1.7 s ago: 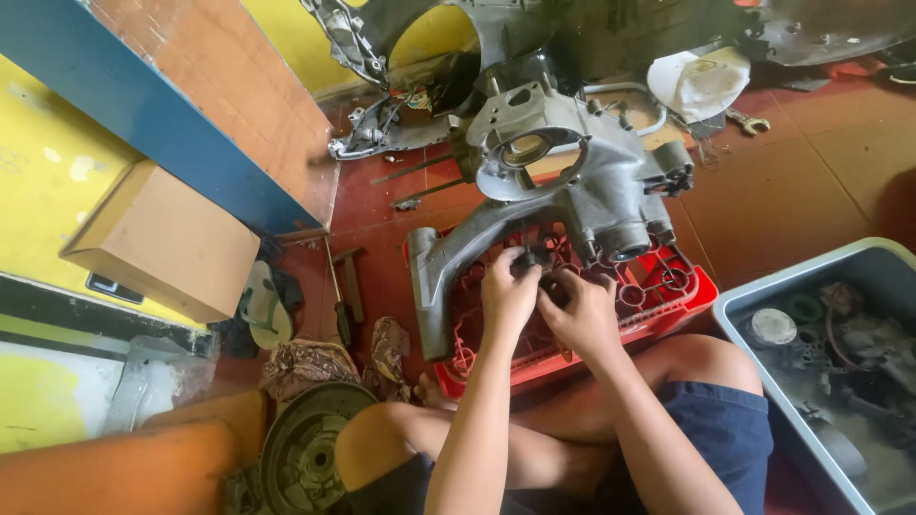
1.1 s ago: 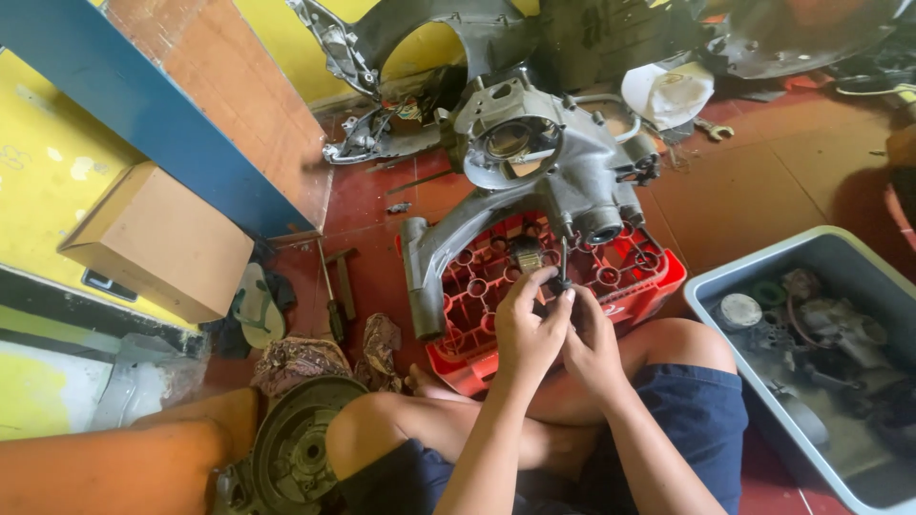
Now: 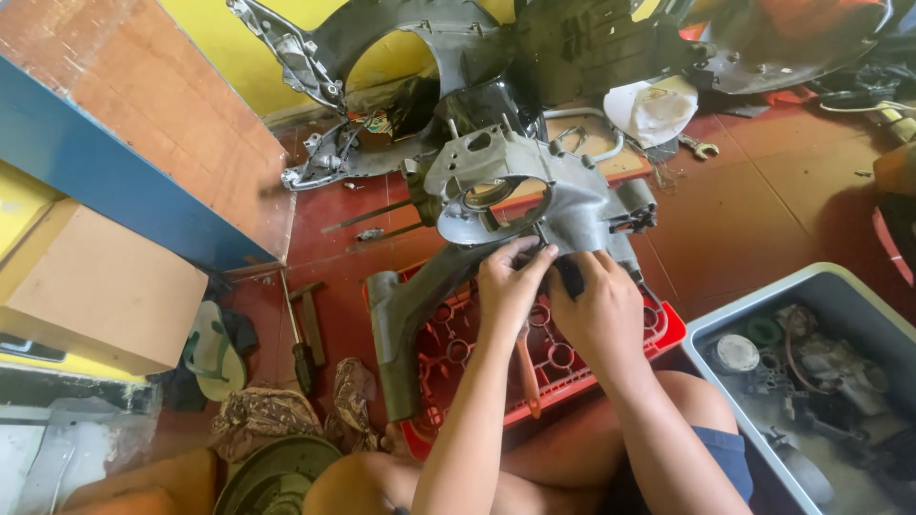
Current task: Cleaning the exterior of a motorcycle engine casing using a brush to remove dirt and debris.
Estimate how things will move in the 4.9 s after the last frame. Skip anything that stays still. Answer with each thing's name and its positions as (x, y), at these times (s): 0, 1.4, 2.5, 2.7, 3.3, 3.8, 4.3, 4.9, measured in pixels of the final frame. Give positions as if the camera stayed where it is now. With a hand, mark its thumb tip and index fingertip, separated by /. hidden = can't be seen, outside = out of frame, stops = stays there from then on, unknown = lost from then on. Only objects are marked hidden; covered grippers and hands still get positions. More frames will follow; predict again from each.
black-handled screwdriver: (561, 263) (557, 272) (581, 206) (579, 204) (574, 198) (577, 193) (571, 182) (572, 185)
left hand: (559, 251)/(544, 242) (553, 260)/(546, 250) (549, 107)/(548, 95) (549, 139)/(557, 136) (539, 145)/(545, 144) (545, 142)/(554, 139) (530, 126)/(559, 123) (539, 146)/(552, 149)
right hand: (552, 278)/(565, 267) (548, 301)/(559, 259) (589, 226)/(590, 198) (588, 225)/(589, 198) (576, 215)/(597, 203) (575, 208)/(591, 207) (574, 205)/(593, 188) (571, 213)/(595, 198)

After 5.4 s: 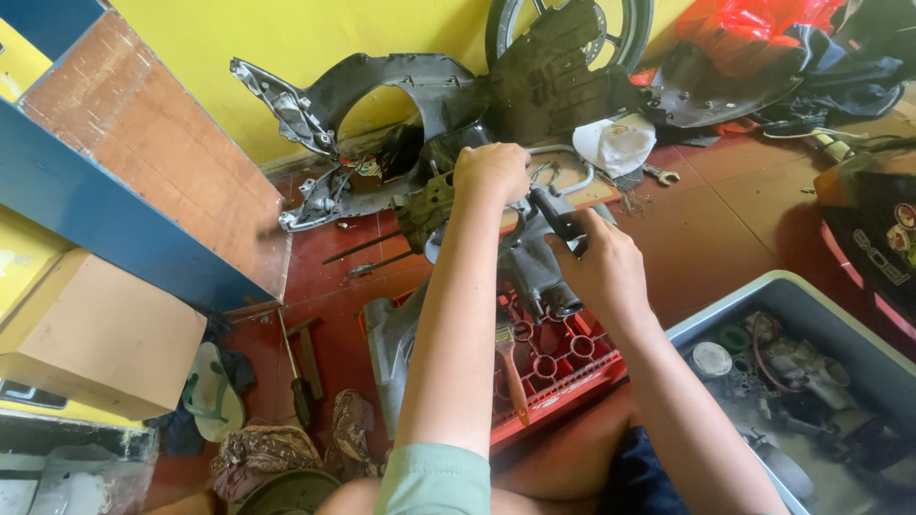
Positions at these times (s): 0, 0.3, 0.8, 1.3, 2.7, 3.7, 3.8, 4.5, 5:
right hand: (551, 243)/(566, 222) (550, 245)/(563, 221) (552, 250)/(583, 214) (556, 244)/(577, 238) (556, 223)/(580, 225) (540, 226)/(570, 206) (551, 226)/(574, 216) (551, 217)/(575, 222) (547, 213)/(563, 210)

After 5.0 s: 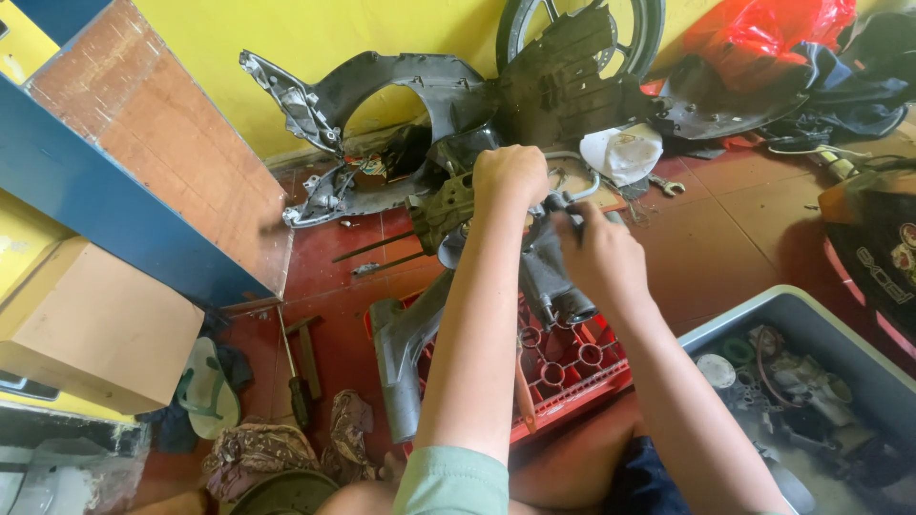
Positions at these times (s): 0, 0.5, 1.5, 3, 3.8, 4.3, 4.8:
black-handled screwdriver: (563, 213) (559, 216) (560, 215) (583, 244) stops
left hand: (532, 187)/(532, 188) (526, 184)/(528, 187) (533, 184)/(532, 187) (537, 192)/(549, 191) (552, 205)/(554, 201) (571, 212)/(554, 194) (567, 208)/(557, 194)
right hand: (558, 217)/(573, 215) (559, 232)/(576, 217) (553, 234)/(574, 209) (583, 266)/(587, 230) (583, 264)/(608, 246) (589, 263)/(618, 256) (588, 278)/(618, 260)

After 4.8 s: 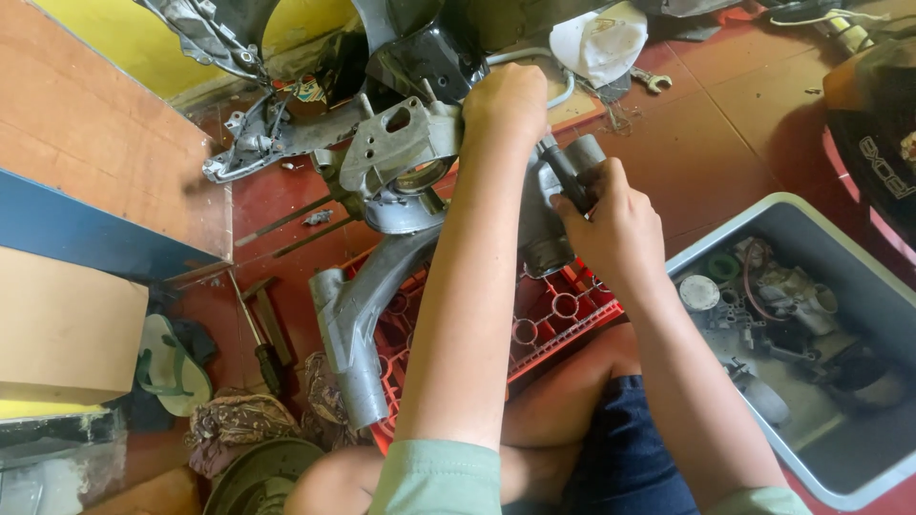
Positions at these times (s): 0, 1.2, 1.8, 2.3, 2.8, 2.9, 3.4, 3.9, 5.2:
black-handled screwdriver: (561, 170) (554, 178) (557, 184) (555, 180) (557, 186) (557, 188) (560, 190) (557, 189) (554, 176)
right hand: (562, 208)/(594, 183) (569, 194)/(579, 222) (557, 218)/(576, 191) (571, 195)/(579, 222) (580, 194)/(584, 195) (577, 199)/(581, 201) (553, 219)/(587, 181) (544, 211)/(581, 183) (552, 190)/(578, 168)

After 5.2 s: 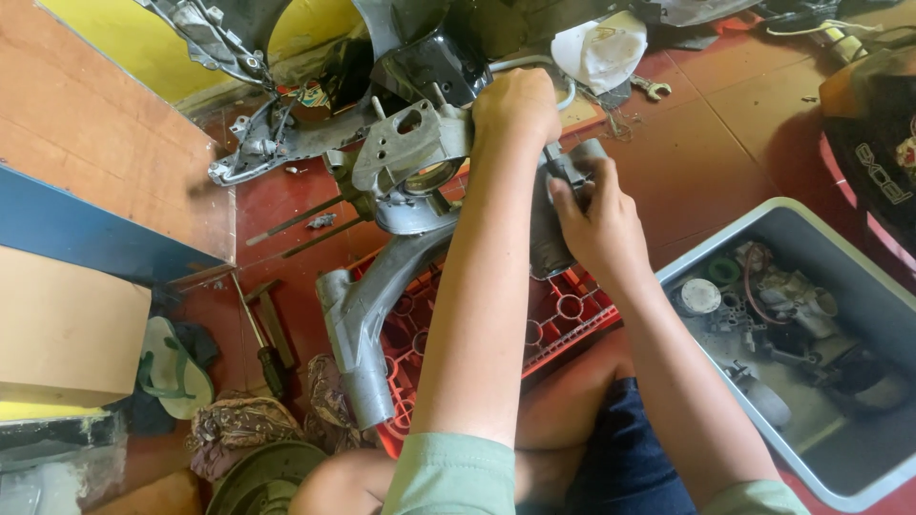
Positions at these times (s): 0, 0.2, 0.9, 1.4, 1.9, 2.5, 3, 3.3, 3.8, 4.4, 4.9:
black-handled screwdriver: (558, 175) (560, 177) (556, 170) (573, 176) (593, 179) (400, 192) (399, 186) (397, 184) (398, 178) (404, 186) (403, 184)
left hand: (533, 129)/(533, 123) (534, 125)/(534, 120) (537, 119)/(539, 112) (537, 134)/(532, 134) (573, 141)/(579, 143) (389, 183)/(386, 142) (374, 136)/(384, 130) (375, 135)/(381, 129) (369, 123)/(381, 132) (379, 128)/(390, 145) (388, 130)/(399, 149)
right hand: (556, 188)/(582, 167) (557, 201)/(580, 167) (564, 181)/(582, 189) (577, 172)/(574, 195) (595, 182)/(577, 198) (401, 205)/(405, 216) (407, 210)/(412, 217) (407, 205)/(418, 206) (400, 206)/(428, 198) (395, 196)/(406, 208) (399, 169)/(398, 201)

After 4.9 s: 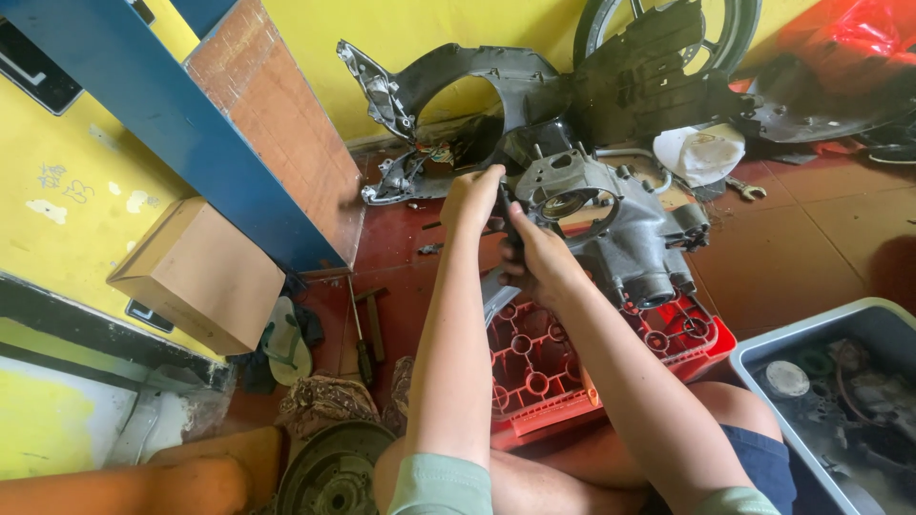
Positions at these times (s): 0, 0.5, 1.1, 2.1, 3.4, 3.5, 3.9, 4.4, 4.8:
right hand: (512, 202)/(500, 229) (497, 229)/(517, 247) (504, 250)/(521, 225) (504, 241)/(537, 237) (503, 233)/(533, 235) (501, 236)/(530, 234) (514, 216)/(516, 251) (513, 218)/(531, 244) (508, 223)/(532, 236)

